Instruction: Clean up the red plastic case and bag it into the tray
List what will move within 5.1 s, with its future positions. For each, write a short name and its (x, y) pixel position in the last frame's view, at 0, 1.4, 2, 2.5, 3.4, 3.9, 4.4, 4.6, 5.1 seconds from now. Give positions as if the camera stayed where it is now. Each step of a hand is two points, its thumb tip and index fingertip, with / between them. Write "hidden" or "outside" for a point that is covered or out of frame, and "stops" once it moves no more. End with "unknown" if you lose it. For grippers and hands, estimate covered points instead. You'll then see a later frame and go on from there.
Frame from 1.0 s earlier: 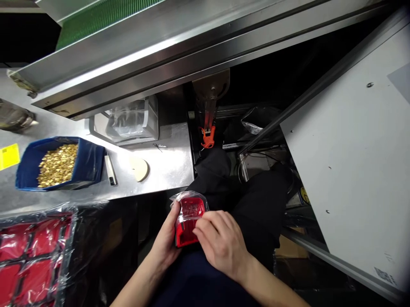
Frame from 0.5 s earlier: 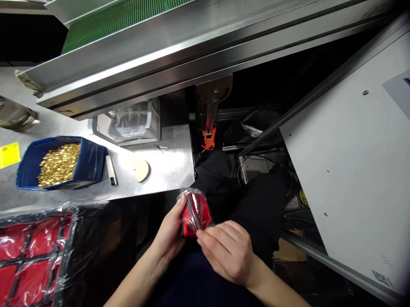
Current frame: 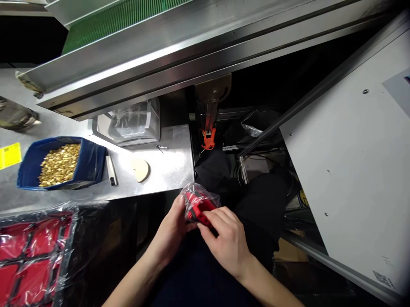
red plastic case in clear bag: (199, 207) (201, 212) (201, 245) (198, 252) (184, 238) outside outside outside hidden
left hand: (185, 199)/(190, 195) (203, 230)/(200, 190) (190, 239)/(214, 235) (183, 218)/(210, 239) (187, 208)/(209, 231) outside outside outside outside
right hand: (201, 224)/(198, 216) (211, 226)/(210, 227) (205, 238)/(203, 237) (201, 215)/(203, 225) (187, 198)/(194, 203) (199, 182)/(204, 180) (200, 187)/(203, 184) (199, 186)/(203, 183) (196, 184)/(198, 184)

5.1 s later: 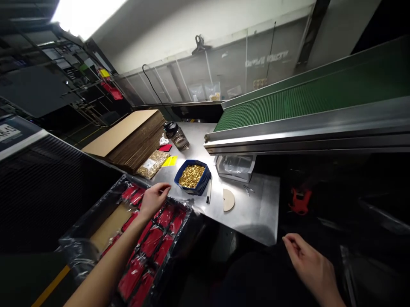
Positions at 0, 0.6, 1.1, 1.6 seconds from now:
small brass insert: hidden hidden (214, 184) (299, 244)
left hand: (169, 188)/(170, 187) (198, 169)/(195, 171) (216, 185)/(215, 186) (308, 250)/(302, 258)
right hand: (285, 241)/(286, 242) (286, 239)/(285, 243) (284, 230)/(281, 235) (303, 248)/(296, 246)

